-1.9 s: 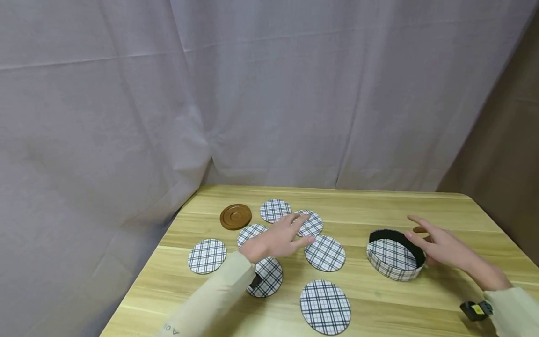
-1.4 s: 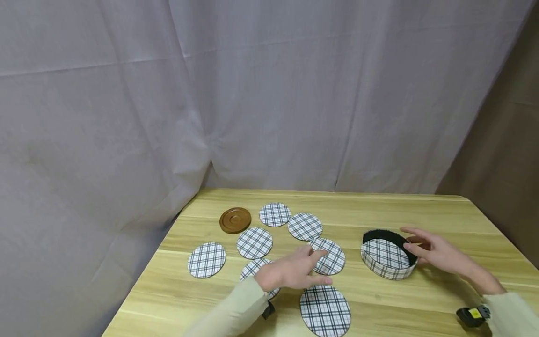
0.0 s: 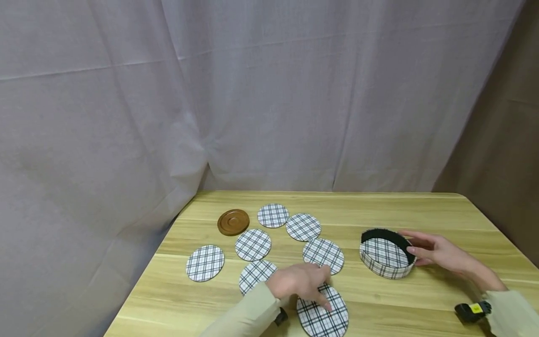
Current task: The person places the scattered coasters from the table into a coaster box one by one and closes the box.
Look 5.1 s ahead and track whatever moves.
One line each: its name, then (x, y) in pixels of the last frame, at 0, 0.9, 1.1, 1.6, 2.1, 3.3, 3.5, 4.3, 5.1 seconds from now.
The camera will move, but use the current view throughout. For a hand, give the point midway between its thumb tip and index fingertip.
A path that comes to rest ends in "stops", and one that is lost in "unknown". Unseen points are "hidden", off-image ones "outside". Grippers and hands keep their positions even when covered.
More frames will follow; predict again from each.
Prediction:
round plaid coaster: (323, 311) (341, 284) (348, 268) (359, 244) (367, 232) (382, 245) (387, 250) (385, 256) (385, 256)
left hand: (338, 294) (347, 261) (349, 246) (355, 227) (359, 219) (372, 233) (376, 237) (369, 232) (347, 242)

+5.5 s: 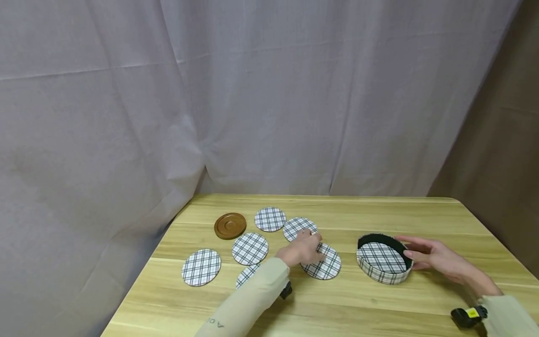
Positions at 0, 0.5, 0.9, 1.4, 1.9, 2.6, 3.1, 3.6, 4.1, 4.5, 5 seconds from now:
round plaid coaster: (322, 262) (322, 263) (321, 262) (324, 259) (329, 256) (349, 241) (363, 235) (373, 239) (382, 250) (386, 252) (382, 258)
left hand: (332, 248) (331, 252) (330, 251) (331, 241) (336, 236) (346, 223) (355, 222) (363, 227) (373, 236) (375, 240) (372, 234)

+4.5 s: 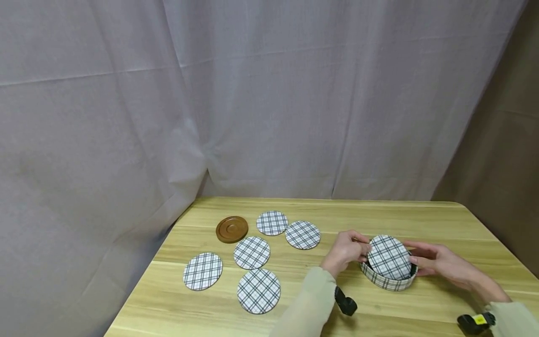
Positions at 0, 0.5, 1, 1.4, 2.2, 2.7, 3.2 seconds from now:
left hand: (378, 244) (375, 238) (363, 240) (338, 236) (315, 227) (311, 227) (310, 236)

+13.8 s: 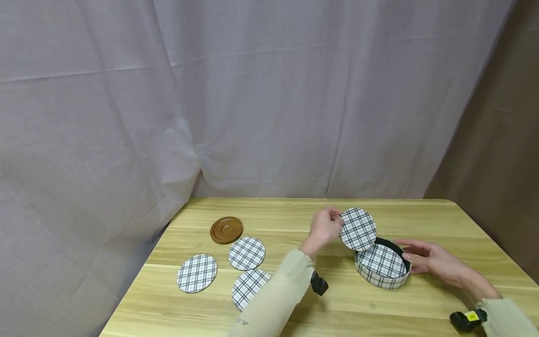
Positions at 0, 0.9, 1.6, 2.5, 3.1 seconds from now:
round plaid coaster: (357, 229) (377, 248) (382, 258) stops
left hand: (350, 217) (368, 234) (371, 243) (363, 240) (344, 245)

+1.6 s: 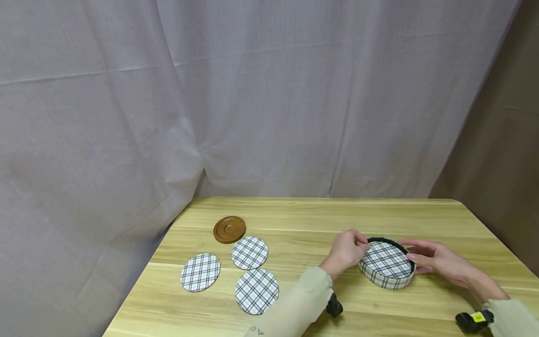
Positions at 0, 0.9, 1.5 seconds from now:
left hand: (375, 243) (366, 241) (347, 245)

